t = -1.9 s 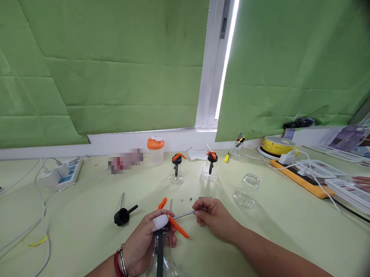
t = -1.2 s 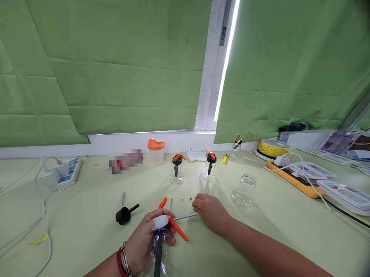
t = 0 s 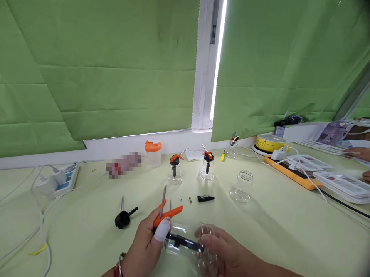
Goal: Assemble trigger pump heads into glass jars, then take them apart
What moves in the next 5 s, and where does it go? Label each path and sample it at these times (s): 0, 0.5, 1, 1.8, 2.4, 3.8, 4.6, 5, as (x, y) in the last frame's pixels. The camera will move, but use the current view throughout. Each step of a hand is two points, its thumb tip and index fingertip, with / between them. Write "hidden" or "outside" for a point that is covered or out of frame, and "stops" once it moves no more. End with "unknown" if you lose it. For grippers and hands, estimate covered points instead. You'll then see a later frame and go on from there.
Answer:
black pump head with metal spout: (160, 229) (162, 232) (162, 232) (170, 225) (169, 230) (181, 219) (177, 216) (177, 216)
clear glass jar: (192, 246) (190, 242) (195, 242) (251, 205) (245, 196) stops
orange trigger lever: (171, 213) (170, 209) (171, 206) (178, 238) (173, 223) (189, 241) (187, 235) (187, 235)
black plastic pump cylinder: (188, 243) (188, 241) (185, 236) (196, 219) (192, 226) (199, 215) (190, 212) (189, 212)
thin metal piston rod: hidden hidden hidden hidden hidden (188, 213) (181, 210) (182, 211)
left hand: (172, 219)/(169, 232) (167, 214)/(166, 231) (169, 214)/(167, 231) (172, 236)/(176, 211) (178, 233)/(182, 221) (188, 225)/(176, 211) (186, 221)/(185, 223) (185, 222)/(184, 220)
right hand: (203, 244)/(196, 237) (207, 250)/(194, 220) (208, 274)/(194, 242) (249, 221)/(251, 203) (205, 235)/(194, 222) (204, 217)/(197, 211) (194, 215)/(187, 210) (194, 216)/(188, 211)

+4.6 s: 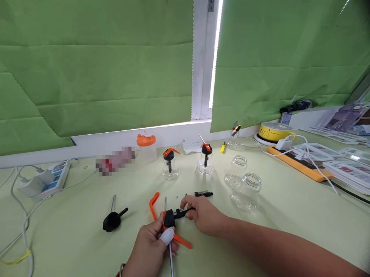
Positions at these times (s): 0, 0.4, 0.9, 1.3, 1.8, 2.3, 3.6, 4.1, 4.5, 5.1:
left hand: (179, 226)/(179, 226) (178, 226)/(178, 221) (179, 226)/(179, 224) (178, 227)/(177, 220) (177, 226)/(177, 223) (177, 226)/(178, 224) (176, 227)/(177, 229) (176, 226)/(177, 230) (176, 227)/(177, 230) (178, 227)/(179, 235)

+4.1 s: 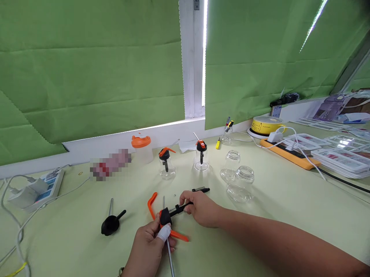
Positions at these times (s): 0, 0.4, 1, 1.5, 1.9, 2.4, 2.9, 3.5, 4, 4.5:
black pump head with metal spout: (165, 216) (165, 216) (167, 217) (166, 216) (165, 216) (168, 218) (170, 220) (170, 220) (171, 223) (172, 224)
orange trigger lever: (177, 235) (177, 235) (179, 236) (177, 235) (176, 235) (175, 243) (176, 246) (177, 246) (176, 252) (177, 254)
black plastic pump cylinder: (183, 207) (183, 207) (184, 208) (184, 207) (185, 206) (203, 199) (204, 196) (208, 193) (205, 201) (201, 196)
thin metal piston rod: (172, 209) (172, 208) (173, 210) (173, 208) (172, 208) (176, 210) (177, 211) (178, 211) (180, 215) (182, 216)
left hand: (174, 223)/(175, 227) (174, 224)/(175, 227) (176, 224)/(177, 232) (174, 224)/(177, 225) (174, 223)/(173, 219) (170, 228)/(163, 207) (173, 228)/(167, 209) (174, 228)/(167, 209) (175, 233)/(171, 212) (176, 234)/(172, 214)
right hand: (187, 210)/(181, 206) (187, 209)/(180, 206) (187, 211)/(178, 206) (187, 211)/(178, 202) (188, 210)/(183, 207) (204, 202)/(201, 201) (206, 193)/(206, 197) (212, 194)/(208, 196) (208, 204)/(205, 204) (200, 200)/(192, 184)

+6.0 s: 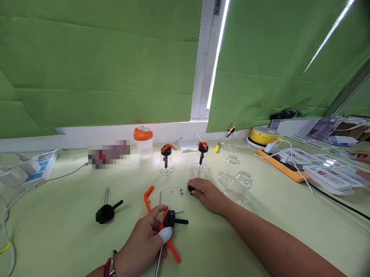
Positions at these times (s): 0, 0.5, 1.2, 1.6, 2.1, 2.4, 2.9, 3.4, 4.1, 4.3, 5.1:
black pump head with metal spout: (170, 219) (170, 219) (170, 218) (170, 219) (170, 219) (170, 219) (170, 220) (169, 219) (170, 219) (170, 219) (174, 233)
orange trigger lever: (172, 249) (172, 249) (172, 249) (172, 249) (172, 249) (172, 250) (172, 249) (172, 249) (171, 250) (171, 250) (171, 268)
black plastic pump cylinder: (192, 190) (195, 193) (192, 196) (194, 192) (198, 197) (198, 201) (199, 204) (200, 204) (197, 199) stops
thin metal piston rod: (180, 212) (179, 212) (180, 212) (179, 212) (179, 212) (180, 213) (180, 213) (179, 212) (180, 213) (180, 213) (185, 228)
left hand: (172, 229)/(169, 209) (174, 229)/(170, 209) (173, 228)/(170, 209) (174, 229)/(170, 209) (173, 229)/(169, 208) (173, 229)/(169, 209) (173, 229)/(169, 209) (173, 229)/(169, 209) (174, 229)/(170, 209) (174, 229)/(170, 209) (174, 248)/(178, 231)
right hand: (193, 192)/(186, 183) (196, 189)/(189, 187) (193, 193)/(185, 187) (197, 194)/(188, 185) (199, 202)/(198, 198) (199, 202)/(199, 202) (200, 201)/(199, 206) (201, 200)/(202, 206) (197, 202)/(195, 200) (195, 201)/(186, 190) (166, 206)/(161, 204)

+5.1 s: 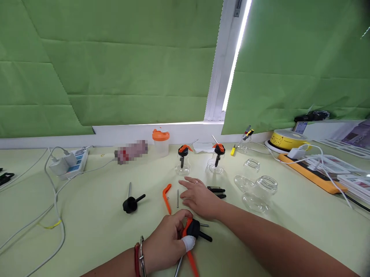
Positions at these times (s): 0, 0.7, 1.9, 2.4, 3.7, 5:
black pump head with metal spout: (194, 229) (192, 236) (192, 235) (193, 228) (189, 230) (194, 226)
orange trigger lever: (191, 259) (190, 265) (191, 268) (191, 256) (178, 244) (165, 196)
thin metal piston rod: (204, 225) (204, 232) (204, 231) (203, 225) (181, 198) (182, 199)
orange trigger lever: (165, 195) (161, 198) (156, 199) stops
left hand: (194, 242)/(197, 227) (191, 253)/(194, 236) (191, 249)/(195, 231) (192, 240)/(194, 234) (186, 247)/(190, 242) (183, 223)/(188, 200)
right hand: (184, 203)/(179, 201) (168, 202)/(168, 199) (186, 196)/(189, 197) (208, 229)/(211, 235) (187, 201)/(185, 205) (198, 234)/(184, 211)

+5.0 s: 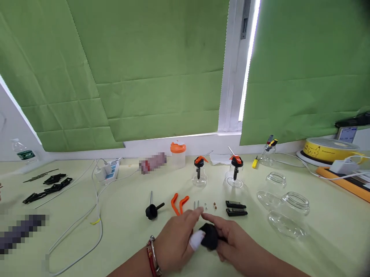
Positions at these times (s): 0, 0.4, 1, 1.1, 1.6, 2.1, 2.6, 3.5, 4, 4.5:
black pump head with metal spout: (209, 236) (186, 240) (131, 206) (133, 208) stops
glass jar with orange and black trigger pump: (235, 172) (235, 172) (235, 173) (235, 173) (237, 207) (184, 254) (190, 257) (181, 252) stops
left hand: (198, 232)/(203, 210) (190, 254)/(202, 216) (122, 217)/(137, 201) (122, 219)/(139, 203) (152, 221)/(157, 196) (192, 244)/(195, 209) (196, 237)/(201, 225) (194, 230)/(195, 226) stops
right hand: (214, 245)/(200, 221) (205, 259)/(193, 231) (231, 167)/(229, 157) (233, 167)/(230, 160) (230, 198)/(232, 172) (215, 230)/(212, 222) (220, 219)/(228, 241) (217, 220)/(223, 232) (218, 224)/(218, 228) (218, 225)/(220, 228)

